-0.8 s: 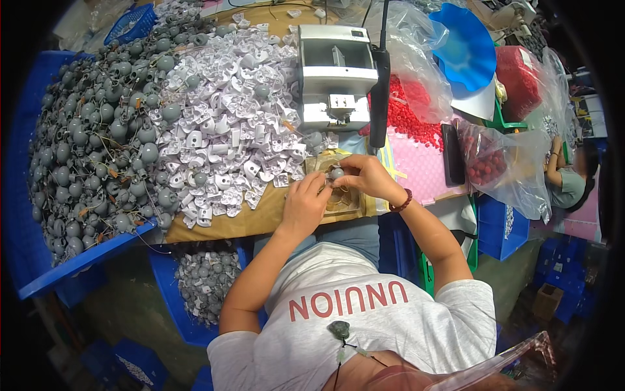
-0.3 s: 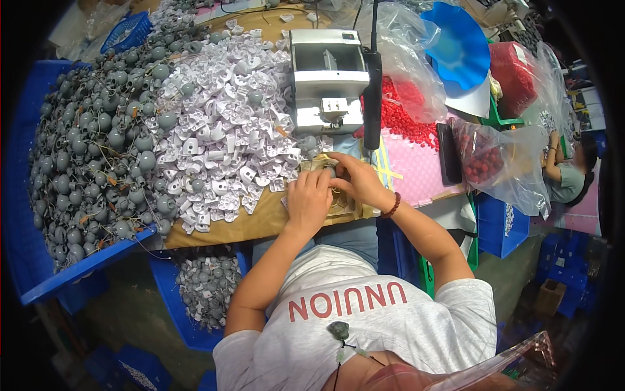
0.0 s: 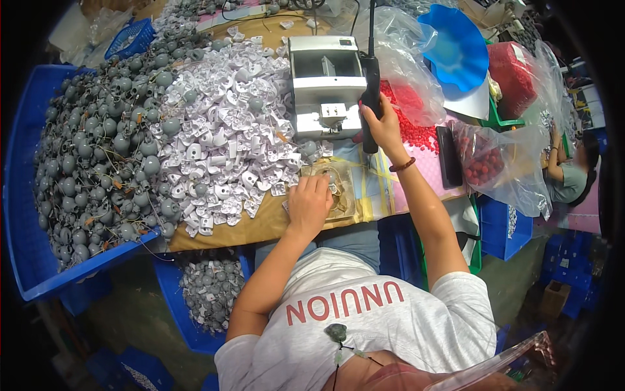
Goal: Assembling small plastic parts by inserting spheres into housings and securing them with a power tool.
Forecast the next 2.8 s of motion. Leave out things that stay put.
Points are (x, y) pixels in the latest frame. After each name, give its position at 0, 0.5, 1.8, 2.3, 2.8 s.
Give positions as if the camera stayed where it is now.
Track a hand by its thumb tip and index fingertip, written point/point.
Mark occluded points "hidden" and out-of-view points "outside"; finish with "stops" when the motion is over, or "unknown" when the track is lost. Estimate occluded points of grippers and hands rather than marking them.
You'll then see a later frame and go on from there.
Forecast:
black electric screwdriver: (370, 102) (377, 61) (366, 178) (389, 112) (372, 105)
right hand: (361, 110)/(373, 92) (332, 77)/(348, 60) (324, 192)/(324, 177) (364, 123)/(373, 114) (332, 165)/(332, 161)

